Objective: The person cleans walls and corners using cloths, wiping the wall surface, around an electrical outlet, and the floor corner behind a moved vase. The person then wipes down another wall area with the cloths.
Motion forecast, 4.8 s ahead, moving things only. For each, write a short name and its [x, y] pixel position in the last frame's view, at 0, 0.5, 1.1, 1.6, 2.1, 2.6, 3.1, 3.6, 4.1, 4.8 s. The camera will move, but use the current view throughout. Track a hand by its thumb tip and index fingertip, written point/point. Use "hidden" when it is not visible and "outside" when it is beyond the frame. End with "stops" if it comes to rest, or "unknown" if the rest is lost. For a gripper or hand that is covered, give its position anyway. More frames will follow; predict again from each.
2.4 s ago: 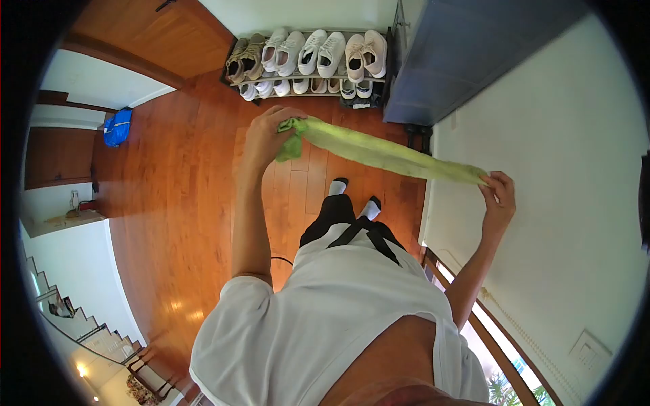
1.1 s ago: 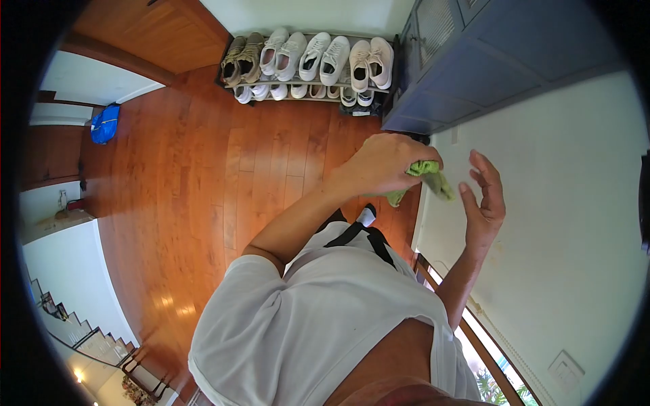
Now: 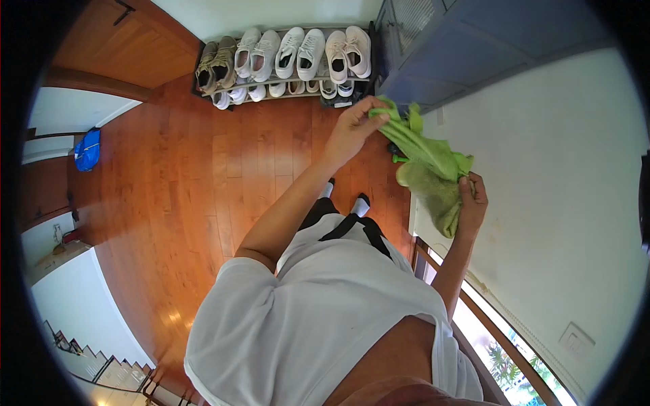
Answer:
bright green cloth: [421, 144] [421, 127] [416, 154] [442, 142] [439, 144] [434, 145] [409, 132] [420, 156] [425, 212] [422, 304]
olive green cloth: [435, 198] [421, 199] [419, 215] [455, 209] [412, 214] [407, 211] [438, 208] [444, 232] [419, 254] [394, 298]
left hand: [387, 116]/[391, 114] [413, 107]/[424, 102] [413, 108]/[418, 103] [394, 102]/[421, 101] [413, 104]/[449, 112] [403, 96]/[443, 105] [374, 103]/[379, 84] [370, 122]/[383, 115] [395, 196]/[411, 196] [452, 337]/[464, 342]
right hand: [462, 179]/[462, 172] [436, 179]/[446, 157] [458, 184]/[452, 170] [493, 186]/[495, 168] [440, 184]/[433, 159] [438, 171]/[435, 153] [476, 183]/[471, 172] [472, 209]/[479, 211] [446, 237]/[457, 239] [424, 296]/[432, 289]

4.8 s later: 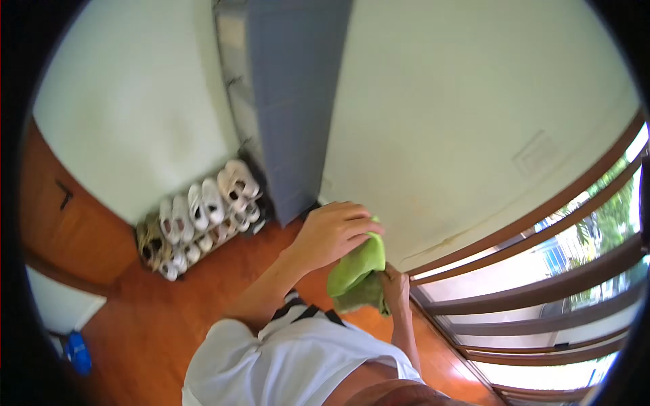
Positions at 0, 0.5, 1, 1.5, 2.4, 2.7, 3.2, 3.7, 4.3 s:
bright green cloth: [360, 262] [384, 250] [372, 187] [322, 150] [473, 15] [471, 10] [459, 5] outside outside
olive green cloth: [363, 294] [425, 297] [361, 234] [342, 178] [520, 20] [517, 23] [527, 24] [530, 25] [480, 25]
left hand: [367, 235]/[379, 228] [368, 204]/[366, 197] [363, 199]/[372, 175] [322, 135]/[329, 129] [472, 5]/outside [468, 3]/outside [493, 27]/[497, 13] [502, 14]/[510, 4] outside
right hand: [381, 272]/[382, 263] [448, 262]/[450, 262] [377, 210]/[379, 193] [367, 164]/[367, 132] outside [545, 2]/outside [511, 18]/[529, 6] [513, 20]/[534, 6] [476, 21]/outside

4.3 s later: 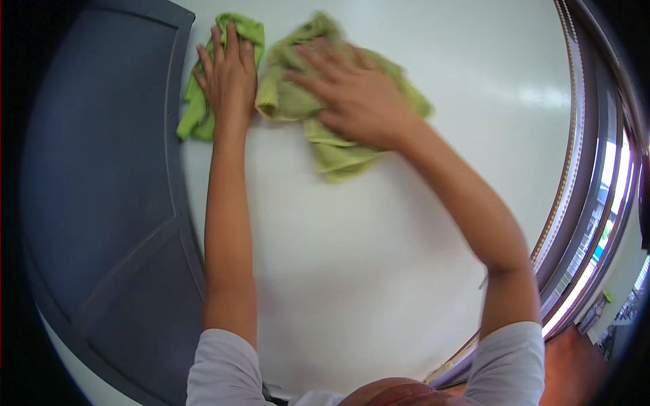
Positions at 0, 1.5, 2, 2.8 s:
bright green cloth: [215, 76] hidden outside [270, 217]
olive green cloth: [340, 99] [515, 38] [536, 80] [527, 210]
left hand: [249, 42]/[231, 23] outside outside [361, 249]/[359, 208]
right hand: [329, 96]/[307, 56] outside unknown

